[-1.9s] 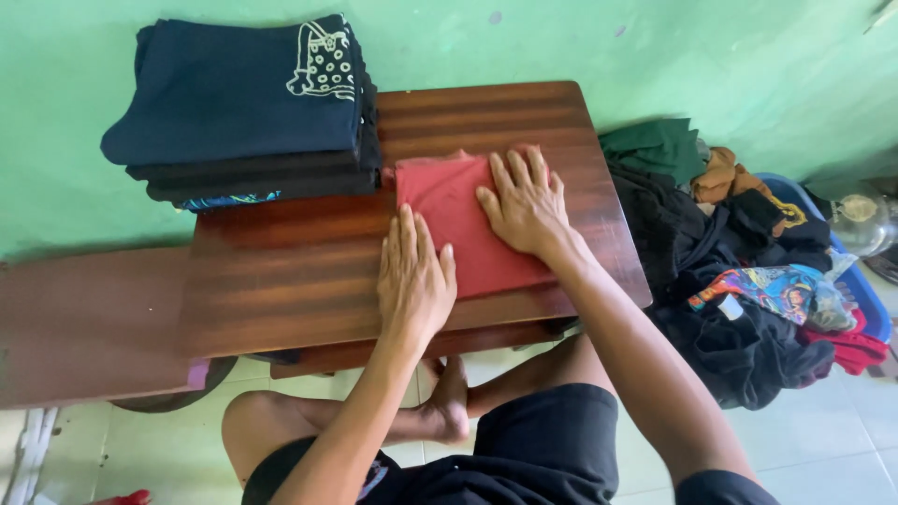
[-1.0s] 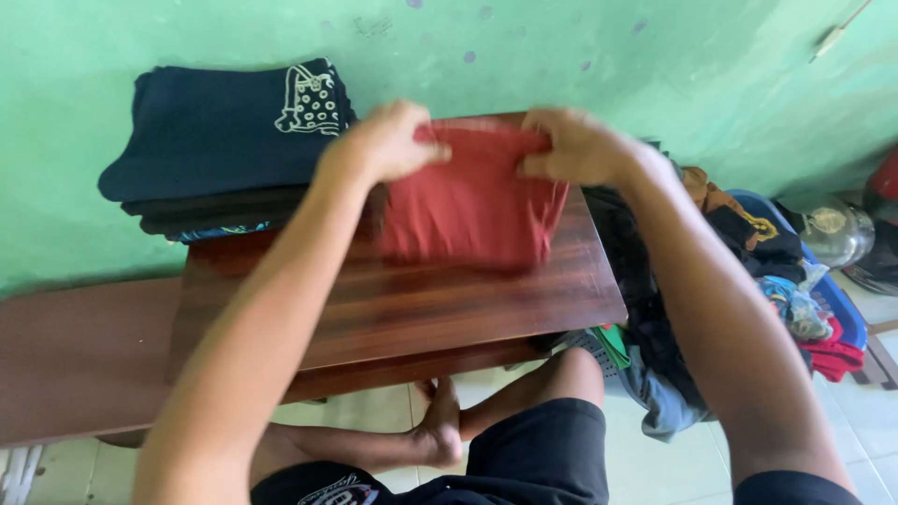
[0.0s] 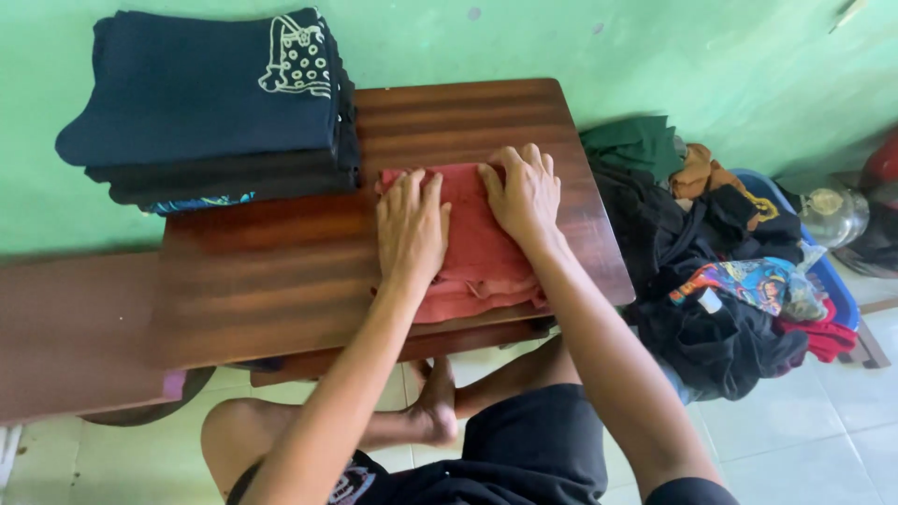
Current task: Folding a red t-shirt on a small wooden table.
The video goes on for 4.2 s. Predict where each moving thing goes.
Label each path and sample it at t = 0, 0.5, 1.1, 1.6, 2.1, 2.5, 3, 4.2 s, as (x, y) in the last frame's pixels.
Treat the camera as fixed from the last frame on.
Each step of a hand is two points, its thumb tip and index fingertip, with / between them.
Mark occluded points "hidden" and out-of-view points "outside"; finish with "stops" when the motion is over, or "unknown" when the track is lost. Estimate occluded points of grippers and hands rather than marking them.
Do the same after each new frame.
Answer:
left hand: (445, 204)/(432, 181) (431, 202)/(420, 193) (466, 214)/(424, 173) (451, 309)/(441, 264) (422, 296)/(425, 290) (456, 199)/(448, 177) (449, 217)/(416, 175) (435, 231)/(412, 190)
right hand: (485, 170)/(496, 159) (502, 160)/(509, 163) (512, 192)/(532, 148) (555, 288)/(547, 258) (571, 280)/(565, 268) (532, 198)/(514, 172) (472, 211)/(493, 169) (497, 172)/(514, 144)

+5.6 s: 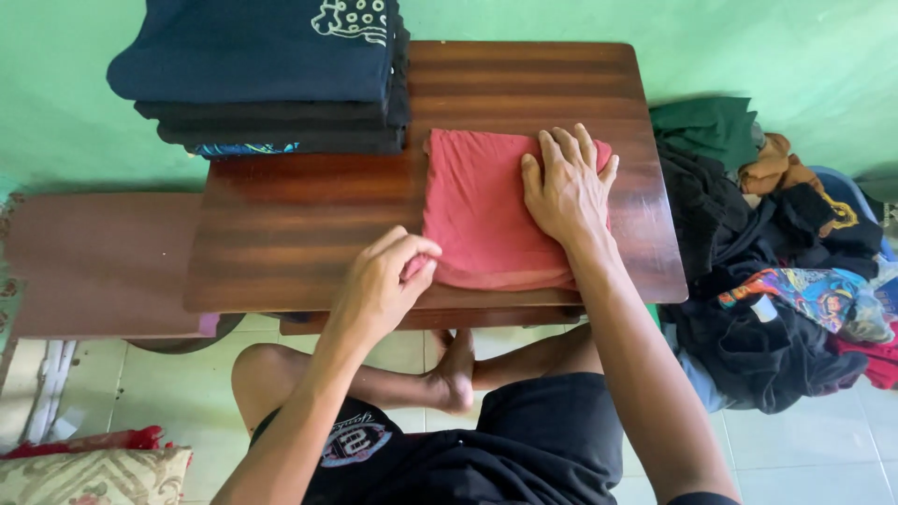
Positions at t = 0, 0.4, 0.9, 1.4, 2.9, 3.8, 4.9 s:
red t-shirt: (508, 210) (521, 203) (523, 213) (524, 213) (516, 221) stops
left hand: (434, 267)/(434, 248) (440, 235)/(434, 219) (452, 253)/(448, 226) (443, 252)/(446, 236) (497, 205)/(475, 152) (490, 204)/(468, 155) (493, 202)/(464, 152)
right hand: (529, 161)/(546, 134) (492, 244)/(493, 198) (503, 260)/(491, 232) (513, 280)/(492, 241) (508, 206)/(525, 160) (563, 178)/(593, 137) (562, 176)/(585, 137)

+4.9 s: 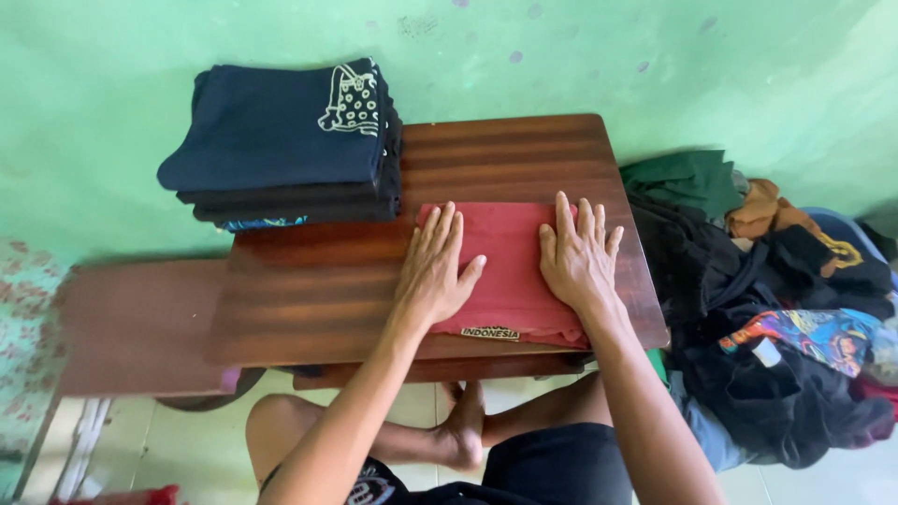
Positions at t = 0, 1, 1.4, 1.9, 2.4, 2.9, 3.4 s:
red t-shirt: (505, 274) (502, 269) (499, 275) (516, 273) (523, 278) (504, 257) (316, 155)
left hand: (481, 257)/(454, 212) (454, 242)/(414, 230) (457, 249)/(418, 233) (503, 264)/(482, 219) (472, 251)/(428, 226) (439, 226)/(408, 208) (248, 113)/(208, 109)
right hand: (544, 231)/(565, 195) (535, 237)/(556, 197) (539, 236)/(559, 198) (530, 273)/(547, 227) (582, 255)/(615, 200) (561, 208)/(572, 177) (380, 125)/(422, 81)

